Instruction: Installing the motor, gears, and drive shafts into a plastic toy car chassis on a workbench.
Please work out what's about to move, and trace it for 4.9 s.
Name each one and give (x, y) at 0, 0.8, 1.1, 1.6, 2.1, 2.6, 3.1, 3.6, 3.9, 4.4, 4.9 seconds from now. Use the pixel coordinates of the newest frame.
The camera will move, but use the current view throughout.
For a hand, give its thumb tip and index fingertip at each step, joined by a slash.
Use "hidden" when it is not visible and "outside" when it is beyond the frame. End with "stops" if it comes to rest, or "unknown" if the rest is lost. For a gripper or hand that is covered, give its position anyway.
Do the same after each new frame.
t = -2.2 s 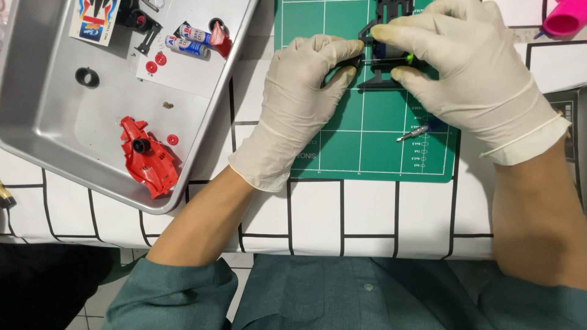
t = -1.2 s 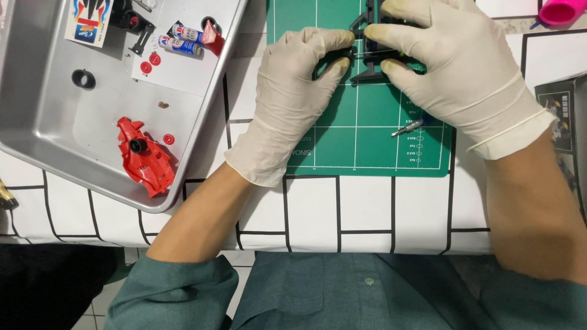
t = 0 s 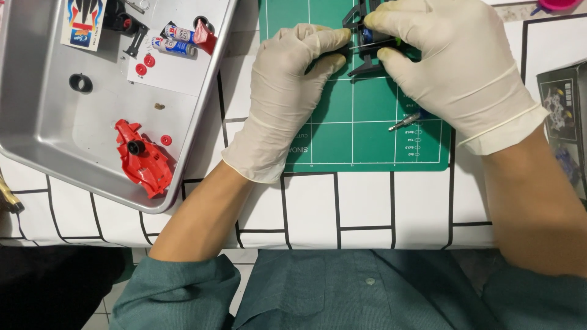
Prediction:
left hand: (338, 59)/(346, 35) (342, 60)/(341, 50) (346, 41)/(340, 51) (339, 67)/(347, 47) (346, 48)/(340, 51) (347, 44)/(337, 53) (347, 43)/(338, 51) (345, 45)/(341, 52) (342, 62)/(352, 38) (344, 63)/(351, 35) (349, 54)/(351, 43)
right hand: (386, 46)/(371, 21) (390, 43)/(369, 29) (391, 43)/(368, 32) (387, 47)/(370, 30) (388, 48)/(369, 30) (391, 42)/(367, 31) (383, 48)/(364, 33) (383, 49)/(365, 31) (400, 41)/(388, 13) (413, 45)/(404, 16) (411, 42)/(404, 24)

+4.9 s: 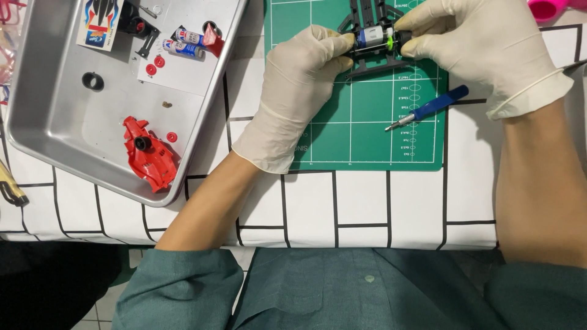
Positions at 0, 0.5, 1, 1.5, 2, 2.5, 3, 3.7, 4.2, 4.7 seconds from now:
black toy car chassis with motor: (372, 26) (373, 27) (374, 25) (372, 21) (372, 23) (377, 20) (379, 19) (383, 23) (386, 25) (386, 28)
left hand: (348, 58)/(350, 48) (347, 62)/(353, 40) (346, 58)/(352, 38) (343, 58)/(347, 31) (344, 59)/(349, 34) (346, 56)/(350, 31) (359, 81)/(351, 28) (356, 83)/(346, 68) (357, 84)/(344, 74) (357, 84)/(344, 74)
right hand: (406, 47)/(400, 31) (405, 47)/(400, 31) (407, 46)/(401, 30) (403, 50)/(401, 22) (404, 55)/(400, 28) (402, 60)/(401, 31) (404, 60)/(403, 27) (411, 55)/(410, 36) (412, 53)/(411, 39) (408, 66)/(410, 43)

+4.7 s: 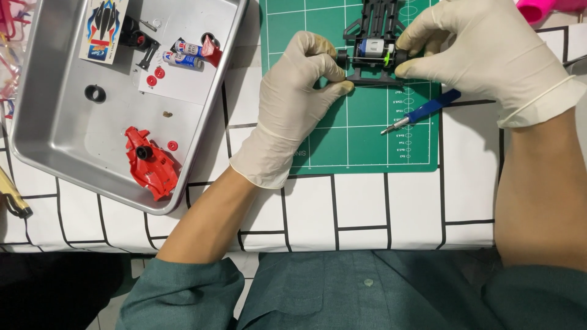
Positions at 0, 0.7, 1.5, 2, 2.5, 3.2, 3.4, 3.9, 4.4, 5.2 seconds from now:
black toy car chassis with motor: (377, 35) (372, 32) (368, 22) stops
blue screwdriver: (422, 112) (422, 112) (403, 124) (452, 101) stops
small black wheel: (143, 153) (143, 153) (143, 153) (139, 153) (135, 153) (130, 140) (87, 126) (82, 91) (74, 49) (281, 66)
left hand: (351, 90)/(337, 80) (353, 91)/(340, 80) (336, 56)/(331, 57) (169, 29)/(160, 24) (127, 162)/(124, 142) (125, 146)/(137, 138) (97, 135)/(108, 127) (92, 91)/(107, 90) (90, 54)/(100, 35) (276, 74)/(295, 64)
right hand: (399, 71)/(401, 49) (400, 66)/(401, 45) (405, 126)/(397, 114) (457, 93)/(431, 83) (419, 47)/(402, 34) (436, 18)/(424, 9) (435, 21)/(422, 11) (435, 20)/(421, 10) (437, 21)/(423, 12) (407, 31)/(403, 8)

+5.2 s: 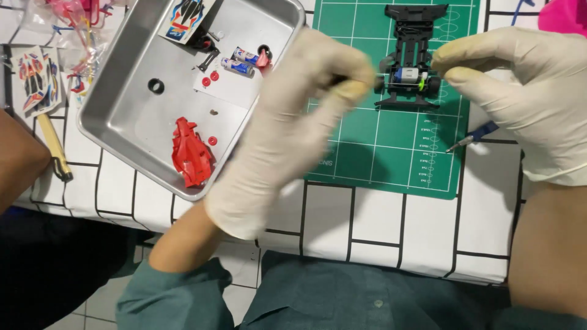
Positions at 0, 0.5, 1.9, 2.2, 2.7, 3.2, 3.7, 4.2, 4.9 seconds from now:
small black wheel: (338, 82) (407, 72) outside outside outside outside outside outside outside
left hand: (333, 88)/(354, 82) (419, 77)/(424, 64) outside outside outside outside outside outside outside
right hand: (447, 69)/(446, 50) (426, 68)/(428, 57) outside outside outside outside outside outside outside

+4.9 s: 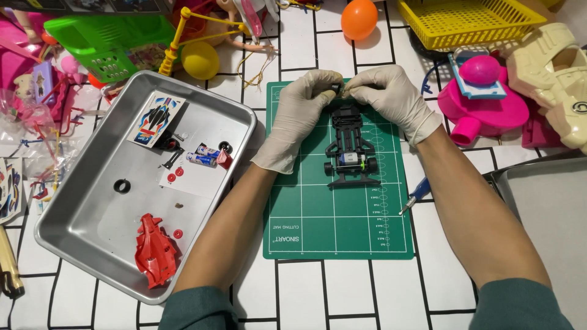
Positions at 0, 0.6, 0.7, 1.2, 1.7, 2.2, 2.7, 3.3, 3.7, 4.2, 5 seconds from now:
left hand: (339, 94)/(343, 76) (337, 92)/(340, 75) (337, 92)/(339, 75) (338, 93)/(339, 77) (336, 98)/(338, 84) (334, 90)/(335, 71) (338, 94)/(336, 78) (341, 95)/(341, 81) (335, 82)/(335, 70) stops

